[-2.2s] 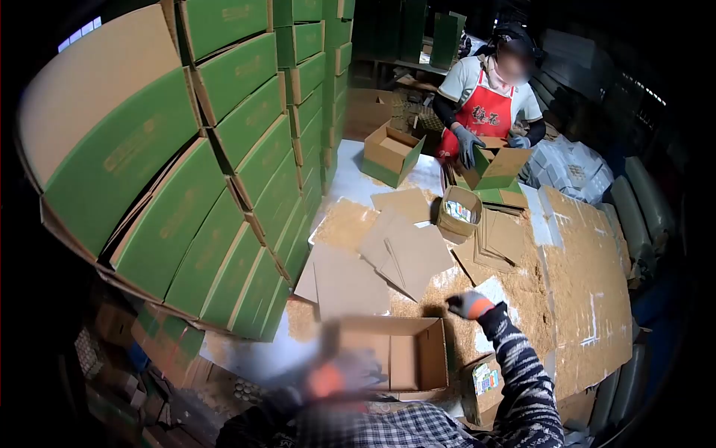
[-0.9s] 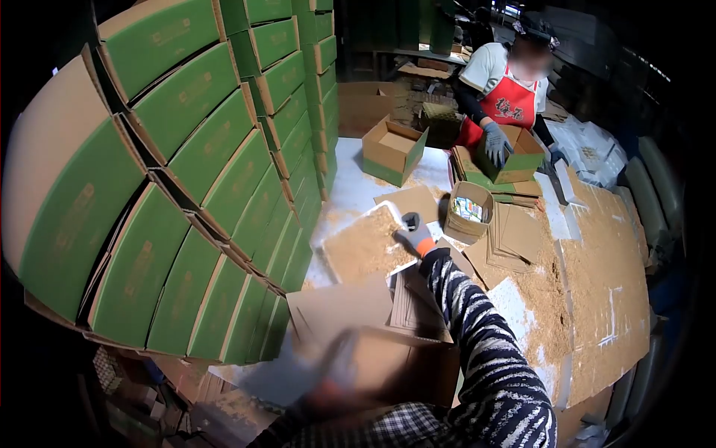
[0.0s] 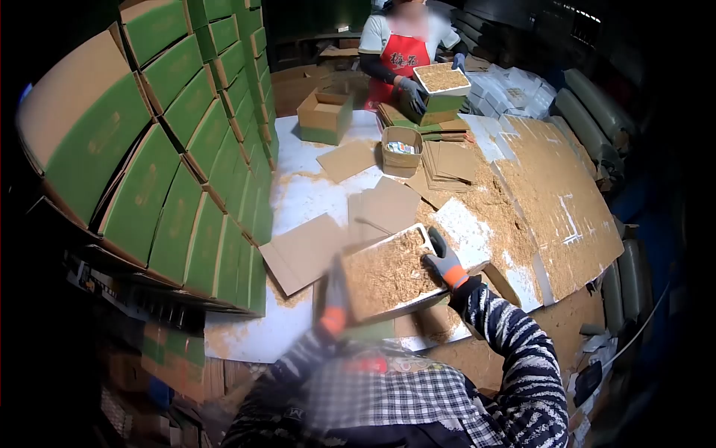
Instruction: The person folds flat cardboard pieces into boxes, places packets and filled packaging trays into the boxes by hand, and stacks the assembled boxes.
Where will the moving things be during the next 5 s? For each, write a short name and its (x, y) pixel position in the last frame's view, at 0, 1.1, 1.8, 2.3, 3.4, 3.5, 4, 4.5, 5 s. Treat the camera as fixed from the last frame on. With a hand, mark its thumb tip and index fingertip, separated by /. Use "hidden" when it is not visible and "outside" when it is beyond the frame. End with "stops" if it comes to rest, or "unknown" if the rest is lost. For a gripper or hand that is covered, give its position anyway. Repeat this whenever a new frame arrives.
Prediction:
green and brown cardboard box: (392, 293) (413, 287) (413, 287) (397, 279) outside outside (44, 103) (109, 62) (109, 62)
white foam tray filled with husks: (389, 272) (460, 276) (460, 276) hidden hidden hidden hidden hidden hidden
brown cardboard liner sheet: (304, 253) (401, 207) (416, 253) (399, 282) outside hidden hidden hidden hidden
green and brown cardboard box: hidden hidden hidden hidden (367, 325) (367, 325) (367, 325) (367, 325) (388, 295)
left hand: (349, 285)/(343, 265) (380, 220)/(381, 210) (387, 299)/(399, 292) (338, 288)/(333, 268) unknown
right hand: (424, 258)/(433, 229) (475, 302)/(481, 296) (472, 258)/(477, 242) (445, 256)/(439, 235) (437, 49)/(392, 37) outside (45, 98)/(76, 74) (225, 180)/(230, 126) (382, 331)/(387, 305)

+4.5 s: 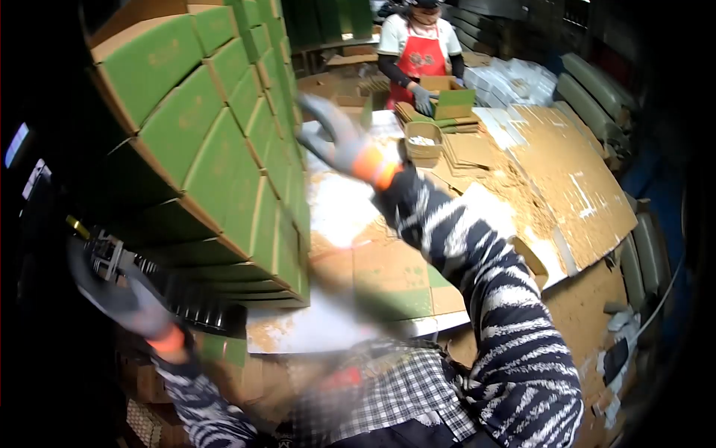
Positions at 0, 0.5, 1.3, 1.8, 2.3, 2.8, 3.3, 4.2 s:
small cardboard bin of packets: (512, 273) (512, 273) (533, 226) stops
green and brown cardboard box: (386, 280) (427, 273) (473, 268) (493, 273) (504, 262) (531, 233) (517, 239) (519, 254)
left hand: (137, 255)/(100, 239) (371, 283)/(345, 271) (444, 263)/(432, 244) (467, 260)/(467, 240) (496, 233)/(492, 217) (509, 222)/(509, 211) (462, 225)/(457, 214) (504, 283)/(505, 278)
right hand: (303, 150)/(306, 107) (427, 304)/(429, 280) (525, 241)/(529, 227) (512, 257)/(519, 233) (524, 248)/(527, 231) (531, 260)/(528, 253) (518, 255)/(507, 237) (575, 262)/(581, 274)

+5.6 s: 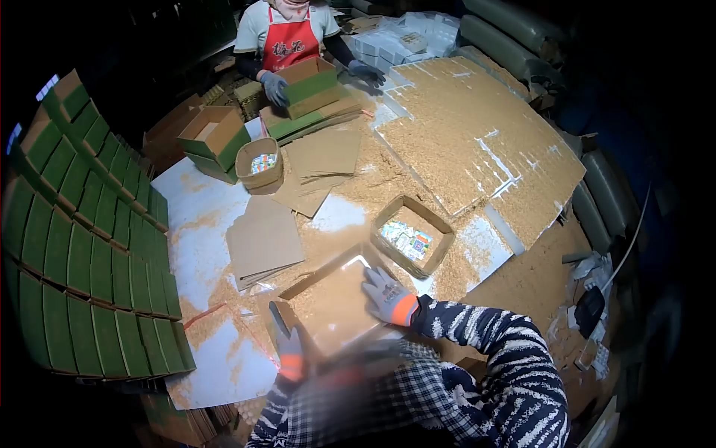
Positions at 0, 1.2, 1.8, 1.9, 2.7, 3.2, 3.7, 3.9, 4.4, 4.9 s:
green and brown cardboard box: (336, 308) (344, 303) (344, 303) (344, 303) (344, 303) (340, 302) (303, 333) (250, 367) (181, 402) (186, 400)
brown cardboard liner sheet: (265, 239) (252, 236) (269, 256) (272, 259) (344, 294) (341, 305) (305, 331) (256, 367) (186, 402) (184, 401)
small colorful packet: hidden (411, 243) (363, 267) (365, 280) hidden hidden hidden hidden hidden hidden
left hand: (297, 327)/(274, 315) (231, 270)/(231, 252) (254, 306)/(251, 289) (257, 308)/(255, 291) (356, 332)/(362, 317) (283, 319)/(270, 305) (269, 351)/(277, 344) (228, 415)/(231, 400) (205, 419)/(203, 408) (272, 418)/(273, 419)
right hand: (370, 306)/(364, 283) (418, 244)/(418, 242) (384, 266)/(376, 257) (382, 273)/(373, 265) (403, 258)/(396, 236) (387, 269)/(378, 246) (334, 312)/(334, 275) (270, 354)/(271, 321) (215, 396)/(214, 387) (321, 315)/(317, 291)

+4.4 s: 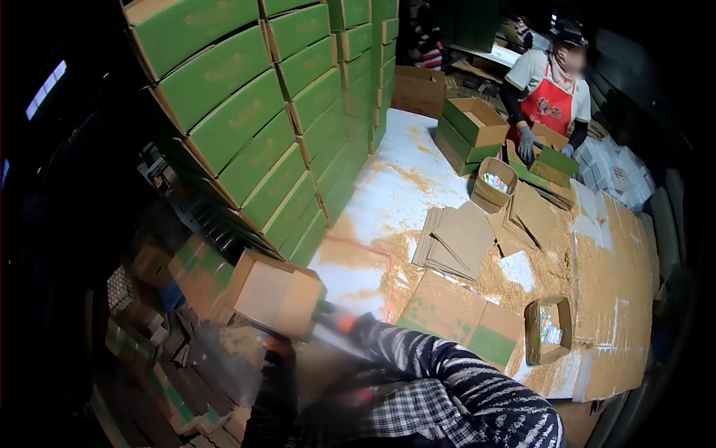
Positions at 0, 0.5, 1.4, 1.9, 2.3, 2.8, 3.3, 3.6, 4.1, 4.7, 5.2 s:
green and brown cardboard box: (461, 319) (462, 330) (505, 326) (370, 245) (486, 263) (495, 346) (500, 345) (499, 337) (508, 329) (482, 333) (488, 326)
left hand: (262, 319)/(269, 309) (318, 368)/(314, 368) (475, 311)/(488, 289) (356, 360)/(350, 343) (359, 349)/(360, 330) (471, 329)/(484, 307) (471, 300)/(467, 292) (494, 336)/(505, 328) (429, 293)/(420, 278) (466, 366)/(466, 362) (471, 321)/(460, 296)
right hand: (315, 318)/(315, 309) (471, 332)/(486, 314) (530, 332)/(532, 317) (384, 252)/(387, 245) (512, 272)/(516, 267) (525, 354)/(525, 329) (540, 380)/(539, 375) (492, 366)/(493, 350) (508, 349)/(510, 323) (582, 338)/(584, 336) (593, 313)/(592, 328)

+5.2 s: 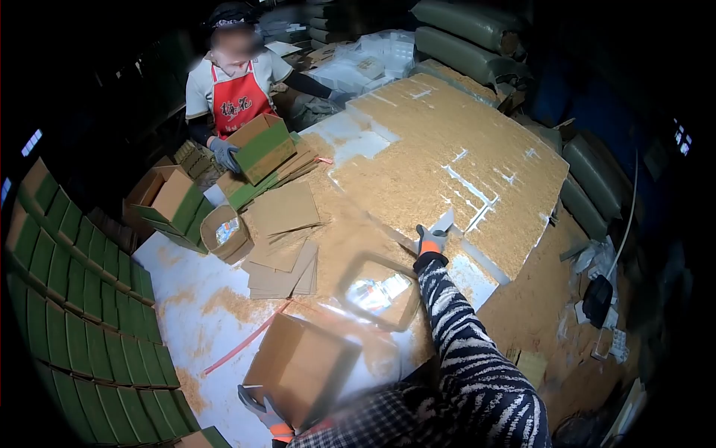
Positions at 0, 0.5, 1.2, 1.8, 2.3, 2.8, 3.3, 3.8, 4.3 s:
green and brown cardboard box: (302, 370) (318, 363) (307, 363) (318, 360) (318, 360) (318, 360) (318, 360) (318, 360) (292, 381)
white foam tray filled with husks: (416, 222) (333, 297) (305, 365) (326, 362) (326, 362) (326, 362) hidden hidden hidden
brown cardboard liner sheet: (280, 272) (280, 272) (280, 272) (282, 269) (264, 272) (227, 296) (304, 366) (299, 385) (288, 391)
small colorful packet: hidden hidden hidden (386, 293) (388, 290) (306, 361) hidden hidden hidden
left hand: (267, 394)/(239, 387) (272, 378)/(255, 367) (266, 395)/(245, 376) (296, 304)/(294, 284) (256, 286)/(250, 282) (219, 324)/(208, 314) (298, 404)/(304, 396) (260, 403)/(247, 391) (277, 402)/(270, 391)
right hand: (417, 226)/(436, 231) (384, 291)/(389, 267) (327, 356)/(316, 344) (391, 289)/(391, 286) (391, 289)/(392, 285) (314, 370)/(310, 366) (331, 334)/(319, 322) (344, 322)/(332, 296) (309, 380)/(303, 346)

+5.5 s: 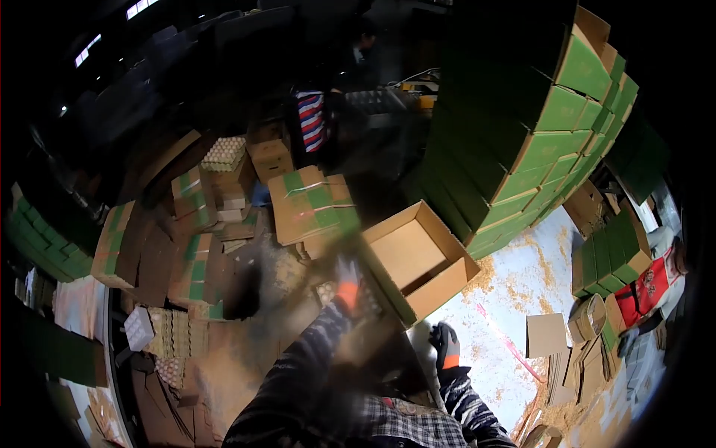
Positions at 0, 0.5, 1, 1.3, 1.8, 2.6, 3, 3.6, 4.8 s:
bundle of flat green and brown cartons: (313, 207) (313, 207) (313, 207) (321, 203) (315, 206) (313, 155) (476, 351) (483, 441) (521, 445)
left hand: (346, 261)/(340, 250) (256, 246)/(259, 245) (282, 216)/(283, 212) (297, 225)/(293, 214) (287, 212)/(295, 216) (317, 208)/(329, 214) (397, 319)/(418, 314) (492, 361)/(495, 351) (529, 428)/(544, 410)
right hand: (438, 331)/(437, 322) (315, 278)/(324, 266) (346, 213)/(366, 214) (347, 217)/(352, 222) (332, 221)/(333, 224) (275, 262)/(314, 226) outside (440, 446)/outside outside

